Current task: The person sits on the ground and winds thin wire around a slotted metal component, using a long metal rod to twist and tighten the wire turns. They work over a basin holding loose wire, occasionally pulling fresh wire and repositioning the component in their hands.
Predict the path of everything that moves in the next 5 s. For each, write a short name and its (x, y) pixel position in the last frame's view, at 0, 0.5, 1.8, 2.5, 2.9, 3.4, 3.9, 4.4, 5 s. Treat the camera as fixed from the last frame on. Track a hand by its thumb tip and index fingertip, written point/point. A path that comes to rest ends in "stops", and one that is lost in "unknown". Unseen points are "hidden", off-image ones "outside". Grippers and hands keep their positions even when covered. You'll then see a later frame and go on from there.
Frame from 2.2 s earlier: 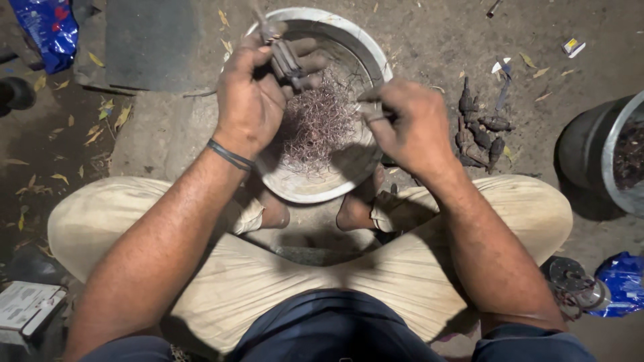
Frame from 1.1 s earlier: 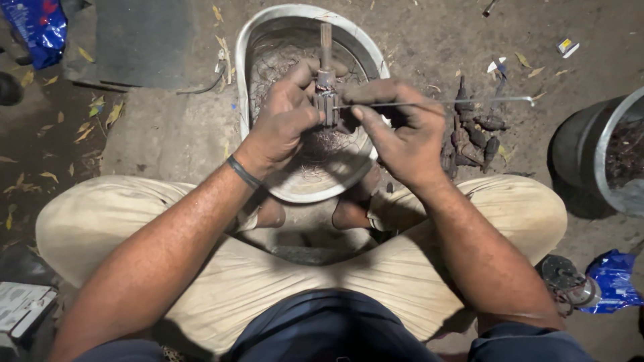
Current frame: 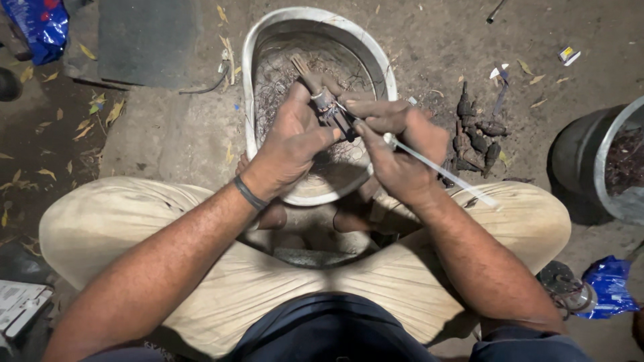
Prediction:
long thin hooked metal rod: (418, 155) (426, 165) (453, 123) (432, 148) (458, 131) (450, 133) (451, 129) (442, 136) (440, 121)
left hand: (336, 134)/(337, 89) (336, 139)/(346, 85) (356, 132)/(347, 77) (352, 131)/(339, 75) (340, 135)/(348, 70) (345, 137)/(347, 77) (351, 134)/(335, 88) (345, 127)/(339, 83) (344, 129)/(335, 77)
right hand: (359, 122)/(375, 124) (361, 127)/(381, 129) (376, 111)/(400, 114) (365, 116)/(381, 120) (381, 109)/(400, 110) (372, 116)/(390, 115) (372, 110)/(392, 111) (368, 112)/(386, 113) (364, 110)/(382, 109)

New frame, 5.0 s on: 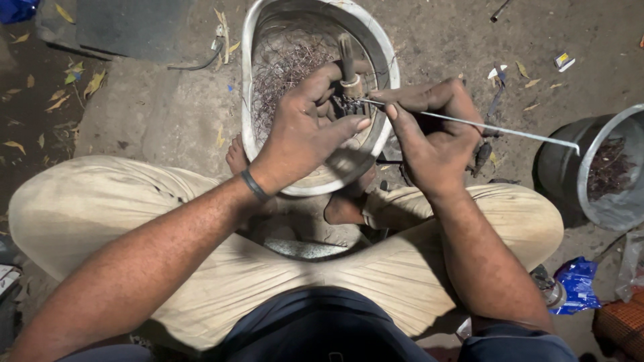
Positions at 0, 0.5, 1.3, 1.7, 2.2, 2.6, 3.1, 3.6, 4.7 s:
slotted metal armature with shaft: (351, 100) (354, 102) (356, 95) (358, 95) (354, 96) (351, 99) (360, 81) (367, 97) (374, 100)
long thin hooked metal rod: (470, 123) (464, 137) (469, 131) (472, 126) (451, 161) (401, 189) (467, 135) (484, 108) (471, 92)
left hand: (367, 124)/(364, 68) (365, 128)/(366, 74) (362, 122)/(359, 65) (364, 122)/(362, 63) (367, 124)/(350, 66) (354, 118)/(346, 67) (365, 100)/(362, 53) (368, 115)/(373, 68) (374, 113)/(388, 75)
right hand: (391, 105)/(411, 106) (391, 118)/(408, 119) (397, 105)/(415, 106) (397, 108)/(416, 105) (387, 117)/(403, 118) (365, 129)/(376, 123) (410, 93)/(415, 80) (413, 100)/(427, 97) (415, 99)/(426, 94)

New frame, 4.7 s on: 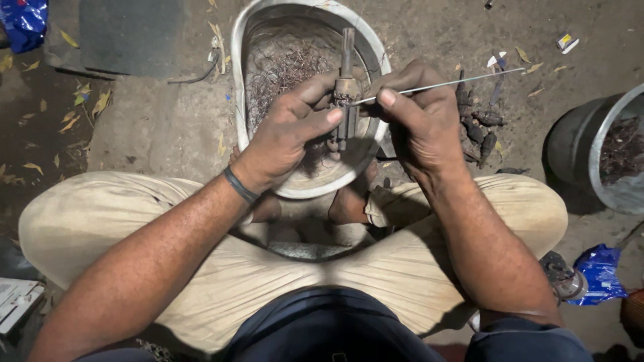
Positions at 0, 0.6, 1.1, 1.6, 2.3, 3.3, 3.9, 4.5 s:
slotted metal armature with shaft: (344, 101) (344, 99) (335, 88) (341, 88) (341, 89) (349, 94) (343, 92) (329, 77)
long thin hooked metal rod: (438, 85) (447, 89) (430, 111) (426, 105) (436, 94) (440, 86) (444, 69) (369, 111)
left hand: (342, 114)/(358, 75) (343, 116)/(347, 71) (339, 111)/(332, 60) (338, 103)/(345, 59) (344, 105)/(338, 58) (350, 109)/(354, 67) (341, 102)/(348, 70) (329, 83)/(330, 63)
right hand: (384, 96)/(396, 90) (377, 95)/(390, 93) (367, 97)/(380, 97) (379, 92)/(383, 92) (389, 83)/(390, 96) (390, 84)/(397, 95) (371, 117)/(387, 118) (360, 113)/(364, 105)

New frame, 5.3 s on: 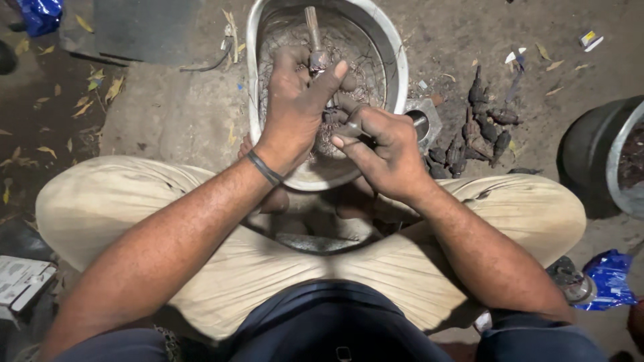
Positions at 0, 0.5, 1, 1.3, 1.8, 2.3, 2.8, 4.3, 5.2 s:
slotted metal armature with shaft: (320, 70) (333, 71) (354, 81) (355, 84) (352, 86) (350, 87) (344, 84) (363, 99) (341, 75)
long thin hooked metal rod: (360, 131) (436, 100) (483, 102) (480, 101) (469, 105) (469, 112) (449, 133) (428, 71) (418, 70)
left hand: (338, 72)/(317, 60) (336, 101)/(343, 51) (364, 114)/(363, 49) (372, 116)/(366, 47) (370, 117)/(362, 44) (367, 116)/(345, 50) (364, 114)/(349, 43) (356, 95)/(379, 72) (343, 74)/(341, 50)
right hand: (340, 143)/(352, 142) (463, 66)/(427, 75) (398, 92)/(399, 88) (399, 87)/(421, 89) (389, 93)/(409, 93) (386, 94)/(402, 98) (380, 102)/(397, 106) (399, 88)/(397, 83) (379, 105)/(387, 103)

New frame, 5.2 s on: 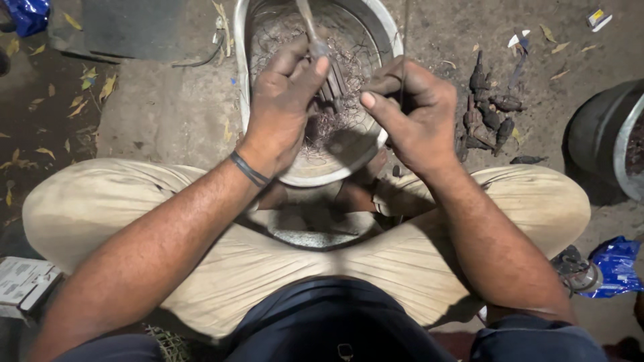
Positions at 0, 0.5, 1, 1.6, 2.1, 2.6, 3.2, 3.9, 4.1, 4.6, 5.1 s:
slotted metal armature with shaft: (324, 64) (309, 56) (328, 90) (333, 84) (325, 76) (333, 81) (323, 74) (347, 85) (336, 73) (302, 45) (325, 57)
long thin hooked metal rod: (404, 55) (404, 65) (454, 71) (460, 76) (408, 69) (359, 63) (386, 51) (420, 36) (418, 35) (411, 32) hidden
left hand: (324, 63)/(324, 38) (292, 51)/(310, 30) (316, 82)/(346, 67) (337, 88)/(338, 60) (327, 75)/(327, 53) (336, 82)/(331, 56) (309, 59)/(332, 53) (337, 75)/(357, 64) (344, 81)/(332, 56) (288, 31)/(304, 15) (305, 49)/(332, 35)
right hand: (364, 95)/(373, 92) (371, 108)/(380, 110) (428, 72)/(433, 73) (434, 68)/(437, 59) (443, 77)/(454, 51) (356, 113)/(360, 109) (410, 92)/(418, 59) (401, 73)/(401, 72) (387, 100)/(384, 97) (411, 79)/(418, 53) (372, 90)/(375, 81)

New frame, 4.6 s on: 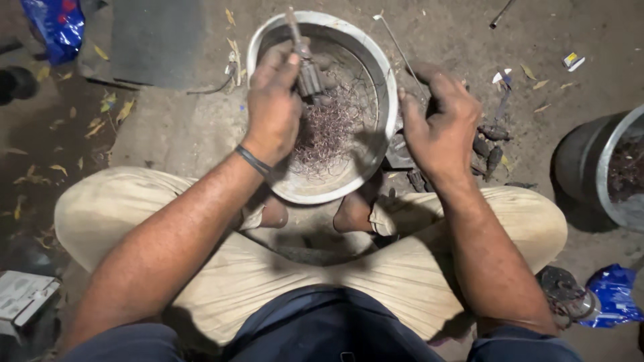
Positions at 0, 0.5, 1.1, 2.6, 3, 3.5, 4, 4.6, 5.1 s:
slotted metal armature with shaft: (305, 65) (325, 76) (309, 92) (322, 58) (253, 38) (309, 79) (330, 83) (266, 53) (281, 66)
long thin hooked metal rod: (402, 55) hidden hidden (371, 103) (376, 94) hidden hidden hidden (450, 55)
left hand: (292, 52)/(308, 40) (308, 67)/(332, 57) (290, 72)/(314, 65) (325, 70)/(322, 40) (229, 7)/outside (295, 58)/(321, 46) (339, 76)/(337, 64) (245, 26)/(263, 2) (272, 27)/(289, 30)
right hand: (403, 96)/(408, 73) (367, 106)/(370, 97) (329, 144)/(336, 140) (370, 113)/(379, 118) (376, 105)/(388, 108) (340, 118)/(336, 106) (384, 97)/(381, 96) (409, 82)/(415, 89) (447, 63)/(450, 73)

